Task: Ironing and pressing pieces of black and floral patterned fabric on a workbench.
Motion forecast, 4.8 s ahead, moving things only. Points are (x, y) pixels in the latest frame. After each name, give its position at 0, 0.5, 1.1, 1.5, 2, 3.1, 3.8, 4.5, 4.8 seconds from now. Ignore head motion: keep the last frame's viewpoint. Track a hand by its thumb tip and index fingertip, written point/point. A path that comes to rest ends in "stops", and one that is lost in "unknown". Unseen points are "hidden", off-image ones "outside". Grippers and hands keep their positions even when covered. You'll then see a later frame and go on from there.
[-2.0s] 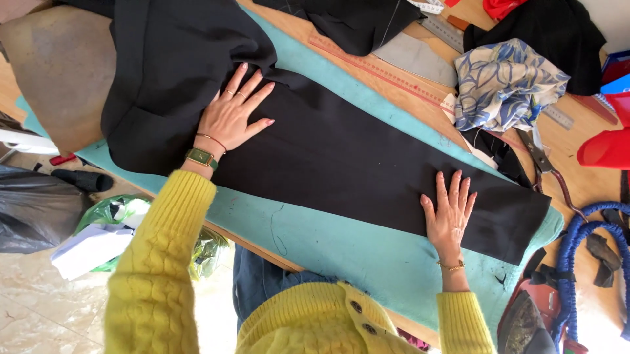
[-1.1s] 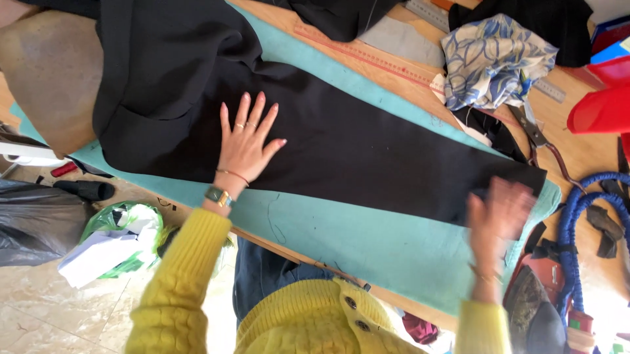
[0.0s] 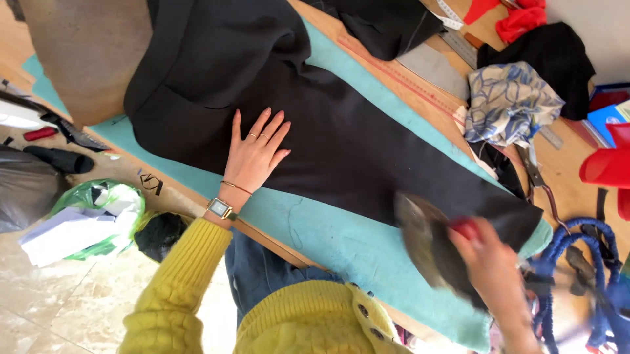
steam iron with red handle and blue hose: (448, 251) (353, 160) (334, 148) (291, 125) (385, 177) (311, 162) (358, 164) (329, 195) (285, 162)
left hand: (290, 150)/(289, 124) (265, 141)/(260, 115) (247, 134)/(235, 99) (240, 138)/(223, 95) (236, 141)/(220, 94) (224, 114)/(223, 93) (214, 166)/(201, 172) (205, 164)/(199, 177) (204, 165)/(198, 176)
right hand: (454, 237)/(467, 227) (347, 159)/(360, 139) (329, 154)/(344, 135) (278, 125)/(297, 103) (383, 187)/(399, 167) (282, 181)/(299, 153) (361, 169)/(369, 144) (321, 208)/(331, 183) (273, 175)/(286, 144)

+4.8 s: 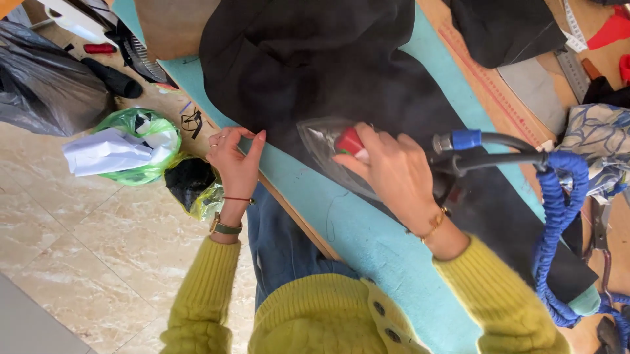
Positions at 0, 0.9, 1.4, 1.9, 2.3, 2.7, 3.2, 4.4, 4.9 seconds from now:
steam iron with red handle and blue hose: (359, 157) (440, 197) (416, 169) (413, 193) (418, 218) (373, 172) (460, 226) outside outside
left hand: (262, 131)/(254, 140) (338, 124)/(342, 113) (321, 101)/(340, 64) (318, 98)/(341, 61) (319, 73)/(336, 71) (312, 36)/(293, 8) (301, 33)/(293, 28) (372, 180)/(371, 142) (367, 213)/(383, 181)
right hand: (336, 164)/(360, 135) (435, 195)/(458, 180) (406, 164)/(438, 146) (402, 195)/(430, 185) (406, 229)/(433, 207) (345, 173)/(376, 164) (458, 220)/(485, 216) outside outside

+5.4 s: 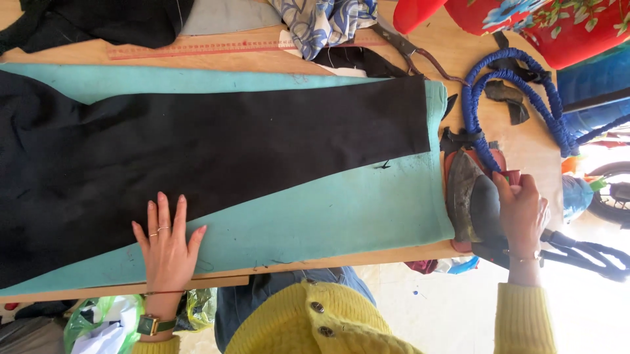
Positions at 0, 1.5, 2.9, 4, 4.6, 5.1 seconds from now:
steam iron with red handle and blue hose: (484, 206) (457, 192) (457, 192) (292, 159) (107, 169) (137, 170)
blue and white floral cloth: (323, 23) (325, 261) (269, 171) (232, 194) stops
left hand: (204, 229)/(182, 198) (293, 263)/(292, 252) (175, 123)/(149, 103) (133, 197)/(115, 168) (119, 203)/(83, 167) (134, 208)/(75, 163)
right hand: (500, 174)/(513, 193) (397, 241)/(385, 246) (367, 108)/(375, 94) (316, 150)/(335, 131) (147, 170)/(166, 139) (182, 178)/(199, 138)

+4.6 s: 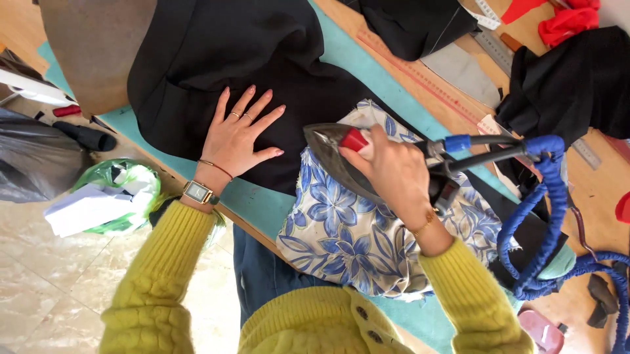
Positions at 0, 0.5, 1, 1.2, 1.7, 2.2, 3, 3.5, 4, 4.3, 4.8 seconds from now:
steam iron with red handle and blue hose: (364, 159) (374, 173) (393, 166) (441, 207) (433, 211) (380, 184) (377, 182) (364, 176) (368, 178) (366, 179) (362, 174)
left hand: (281, 151)/(284, 105) (280, 159)/(274, 93) (277, 159)/(273, 92) (277, 159)/(272, 92) (270, 165)/(269, 92) (273, 172)/(274, 130) (249, 116)/(246, 82) (251, 125)/(245, 87) (277, 145)/(278, 114) (277, 137)/(276, 110) (266, 132)/(262, 99)
right hand: (343, 157)/(375, 144) (358, 181)/(394, 162) (370, 162)/(405, 152) (425, 212)/(456, 201) (414, 216)/(447, 206) (370, 184)/(402, 173) (366, 177)/(402, 167) (362, 171)/(396, 160) (368, 177)/(400, 168) (364, 177)/(399, 167) (345, 174)/(382, 163)

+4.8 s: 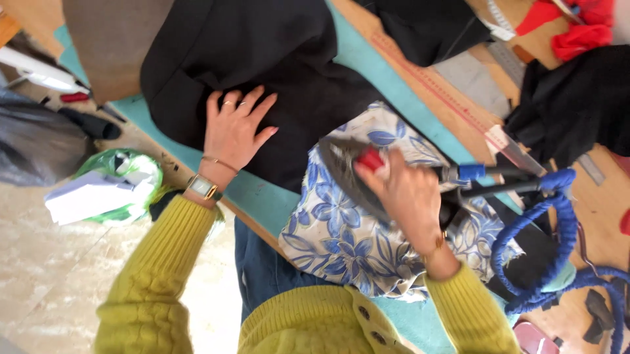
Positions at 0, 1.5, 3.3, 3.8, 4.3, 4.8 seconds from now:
steam iron with red handle and blue hose: (372, 177) (521, 250) outside outside outside outside
blue and white floral cloth: (369, 218) (369, 218) hidden (484, 174) (492, 159) (536, 135)
left hand: (275, 130)/(274, 97) (335, 247)/(348, 218) unknown
right hand: (353, 176)/(390, 167) (421, 203)/(454, 199) outside outside outside (533, 282)/(554, 281)

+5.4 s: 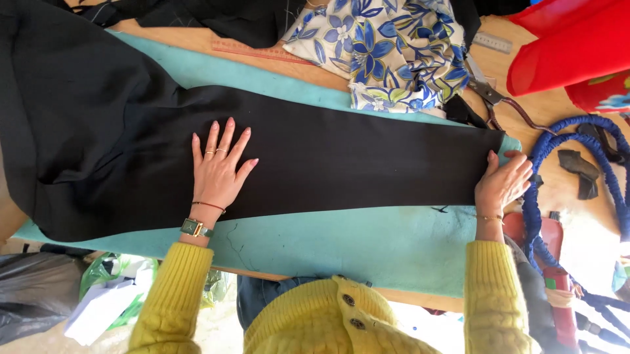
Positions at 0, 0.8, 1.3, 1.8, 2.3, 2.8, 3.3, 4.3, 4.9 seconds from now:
blue and white floral cloth: (384, 54) (385, 37) (487, 150) (346, 205) (344, 196) (348, 196) (416, 75) (377, 135) (378, 135)
left hand: (255, 160)/(249, 130) (372, 111)/(371, 55) (321, 148)/(325, 145) (269, 135)/(263, 104) (253, 197)/(230, 187) (248, 165)/(240, 167) (226, 9)/outside (348, 182)/(349, 159) (305, 168)/(285, 138)
right hand: (495, 151)/(508, 156) (413, 78)/(418, 77) outside (490, 135)/(482, 130) (448, 204)/(456, 209) (453, 229)/(454, 231) outside (366, 184)/(373, 153) (447, 186)/(474, 161)

